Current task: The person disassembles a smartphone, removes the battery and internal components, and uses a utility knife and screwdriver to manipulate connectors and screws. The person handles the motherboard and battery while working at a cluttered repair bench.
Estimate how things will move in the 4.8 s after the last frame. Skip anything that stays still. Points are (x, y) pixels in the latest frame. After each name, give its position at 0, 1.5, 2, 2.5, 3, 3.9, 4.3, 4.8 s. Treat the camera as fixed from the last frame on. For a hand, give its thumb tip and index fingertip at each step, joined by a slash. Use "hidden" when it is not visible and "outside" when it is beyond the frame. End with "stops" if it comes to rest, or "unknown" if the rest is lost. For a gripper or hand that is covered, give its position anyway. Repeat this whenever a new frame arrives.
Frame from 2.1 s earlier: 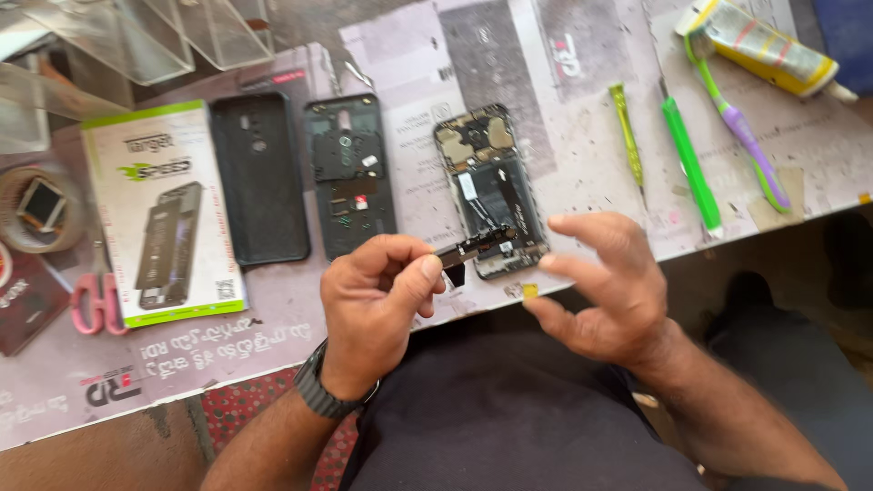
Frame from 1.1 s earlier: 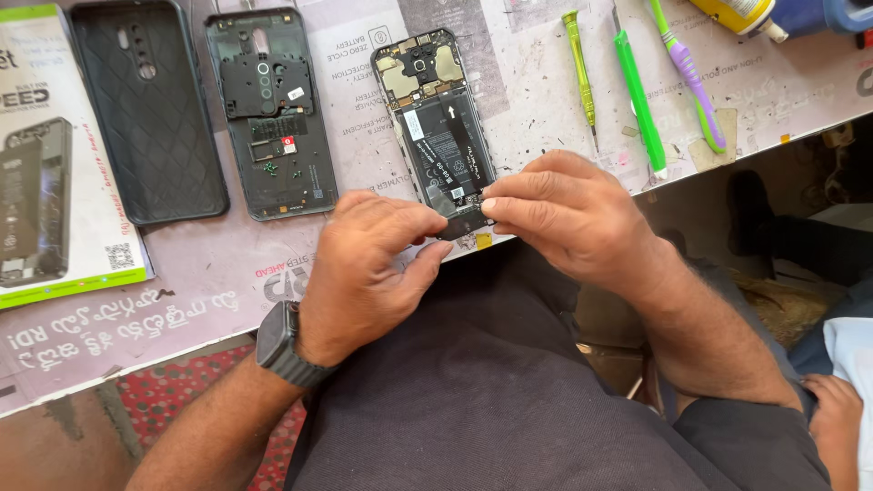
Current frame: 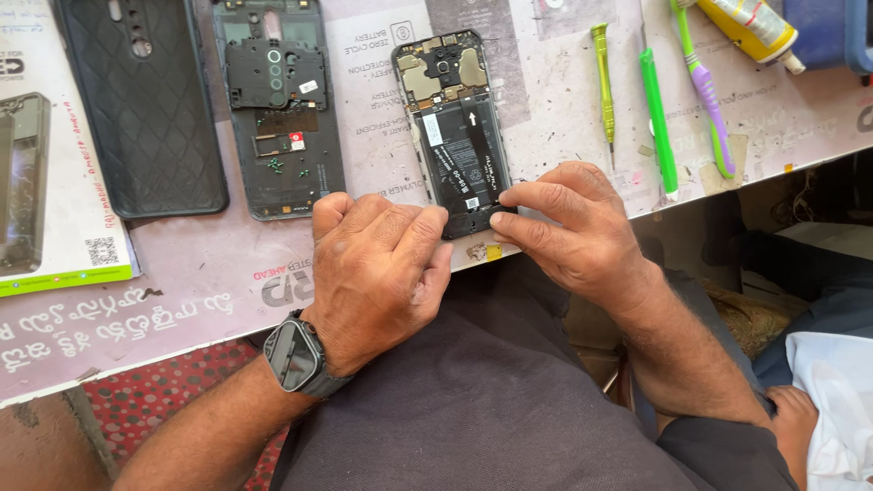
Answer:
small black speaker cover: (472, 221) (441, 220) (425, 219) stops
yellow-green precision screwdriver: (606, 90) (606, 90) (606, 90) (606, 90) (646, 63) (239, 165) (236, 173) (283, 151)
left hand: (445, 243)/(443, 214) (420, 249)/(425, 219) (443, 287)/(417, 214) (432, 280)/(408, 211) (459, 281)/(434, 202) (81, 3)/(73, 10) (99, 21)/(78, 16) (191, 44)/(184, 38)
right hand: (493, 243)/(496, 221) (490, 221)/(493, 198) (478, 133)/(489, 70) (709, 78)/(735, 48) (638, 84)/(655, 15) (303, 168)/(288, 96) (307, 165)/(289, 103) (338, 161)/(339, 88)

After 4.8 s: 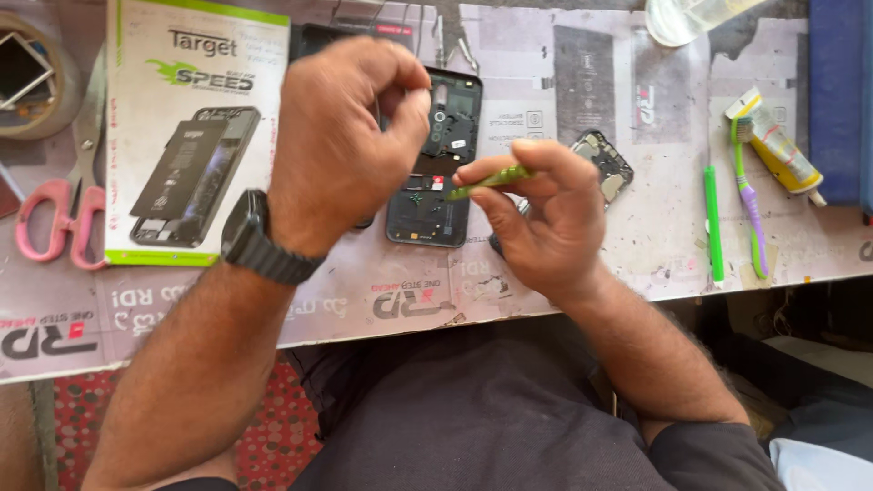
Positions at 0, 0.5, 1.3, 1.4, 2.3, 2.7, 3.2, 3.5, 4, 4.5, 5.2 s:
yellow-green precision screwdriver: (491, 181) (469, 186) (468, 182) (466, 180) (556, 159) (563, 164) (564, 165) (574, 175) (584, 260) (567, 264) (564, 264)
tiny screw: hidden hidden hidden hidden (468, 182) (474, 180) (477, 176) (487, 185) (522, 251) (514, 254) hidden
left hand: (420, 94)/(419, 88) (422, 91)/(424, 87) (408, 102)/(417, 93) (407, 100)/(417, 90) (457, 197)/(460, 175) (468, 194)/(466, 185) (473, 186)/(468, 179) (474, 206)/(475, 168) (470, 271)/(501, 253) stops
right hand: (482, 199)/(525, 149) (465, 196)/(495, 152) (461, 191)/(492, 153) (462, 193)/(495, 152) (548, 170)/(612, 131) (556, 171)/(624, 137) (552, 177)/(621, 145) (568, 187)/(641, 149) (576, 277)/(631, 242) (557, 282)/(603, 243) (553, 281)/(598, 242)

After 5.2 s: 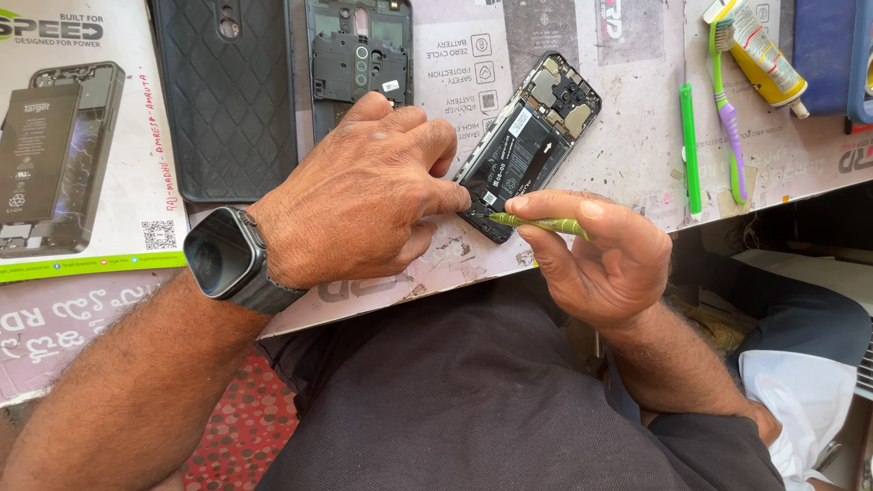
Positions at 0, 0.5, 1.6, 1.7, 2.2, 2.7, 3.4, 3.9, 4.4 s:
yellow-green precision screwdriver: (540, 222) (538, 223) (503, 223) (498, 220) (500, 223) (500, 217) stops
right hand: (528, 238)/(582, 196) (527, 240)/(584, 197) (511, 233)/(515, 207) (512, 233)/(514, 211) (509, 224)/(510, 212) (503, 231)/(513, 203) (513, 225)/(515, 190) stops

